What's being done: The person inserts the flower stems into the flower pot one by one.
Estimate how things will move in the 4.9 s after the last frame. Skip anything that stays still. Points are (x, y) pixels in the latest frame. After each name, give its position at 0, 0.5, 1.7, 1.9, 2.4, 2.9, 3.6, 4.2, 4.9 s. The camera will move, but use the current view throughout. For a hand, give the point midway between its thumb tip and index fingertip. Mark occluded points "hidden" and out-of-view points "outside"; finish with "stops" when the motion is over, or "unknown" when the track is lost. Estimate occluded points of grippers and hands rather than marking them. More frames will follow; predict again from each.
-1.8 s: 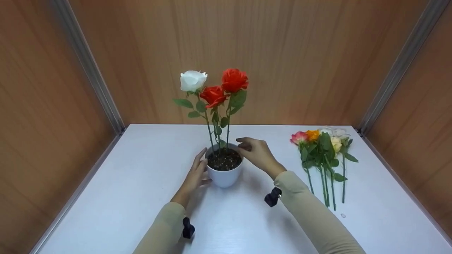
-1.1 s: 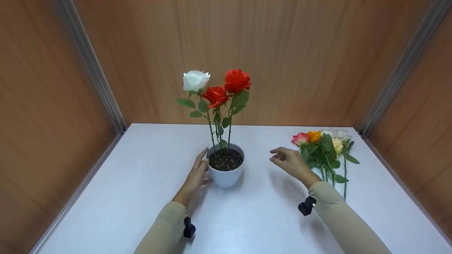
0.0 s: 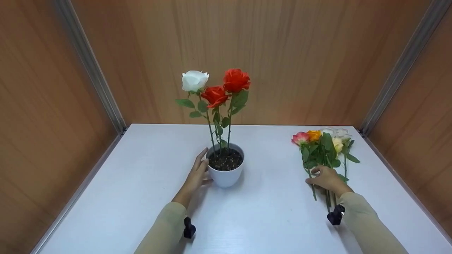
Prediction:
pink rose: (305, 152) (301, 153) (277, 142) (273, 139) (266, 125) (265, 110) (252, 107) (235, 108) (227, 111)
right hand: (305, 178) (301, 180) (273, 170) (268, 167) (256, 158) (248, 146) (233, 140) (225, 141) (223, 144)

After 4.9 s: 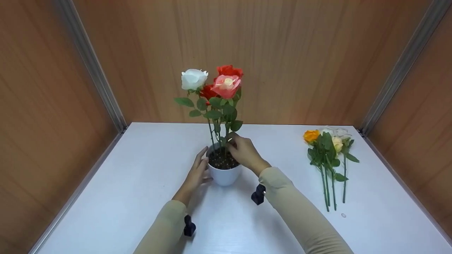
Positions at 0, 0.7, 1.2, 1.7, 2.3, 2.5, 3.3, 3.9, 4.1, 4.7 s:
pink rose: (227, 110) (231, 114) (226, 117) (224, 118) (220, 118) (223, 118) stops
right hand: (222, 143) (224, 142) (221, 144) (219, 145) (218, 147) (218, 147) (219, 147) (230, 150) (241, 152) (272, 157)

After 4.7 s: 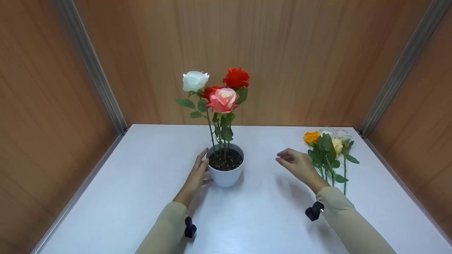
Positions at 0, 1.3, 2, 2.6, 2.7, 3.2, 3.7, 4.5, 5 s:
orange rose: (317, 156) (317, 156) (315, 159) (303, 158) (301, 155) (288, 148) (277, 132) (280, 121) (274, 114)
right hand: (273, 158) (318, 177) (315, 188) (304, 185) (301, 183) (285, 178) (266, 167) (247, 152) (239, 145)

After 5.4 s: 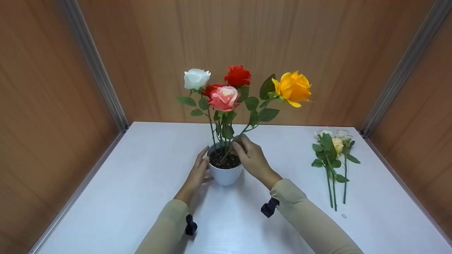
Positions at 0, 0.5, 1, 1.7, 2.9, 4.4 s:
orange rose: (263, 110) (236, 107) (222, 105) (221, 111) (217, 118) (221, 117)
right hand: (229, 144) (218, 141) (214, 142) (216, 147) (212, 148) (213, 151)

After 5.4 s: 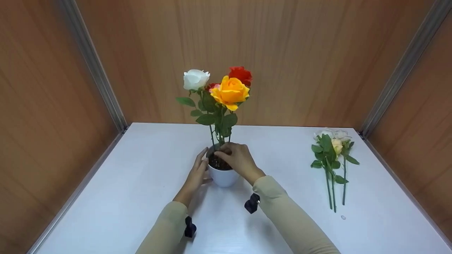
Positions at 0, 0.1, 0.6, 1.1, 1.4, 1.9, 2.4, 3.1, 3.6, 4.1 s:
right hand: (213, 153) (214, 153) (222, 155) (237, 156) (251, 158) (282, 164) (308, 171) (323, 179) (321, 180) (317, 177)

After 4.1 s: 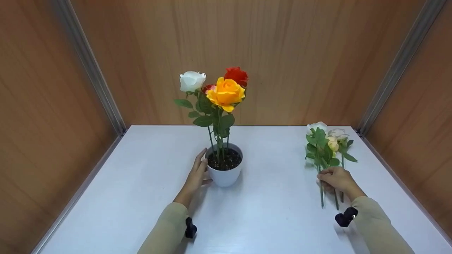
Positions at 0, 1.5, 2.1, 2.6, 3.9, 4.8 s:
white rose: (318, 148) (294, 121) (283, 108) (282, 101) (242, 100) (241, 103)
right hand: (316, 175) (278, 159) (262, 146) (254, 136) (231, 135) (226, 137)

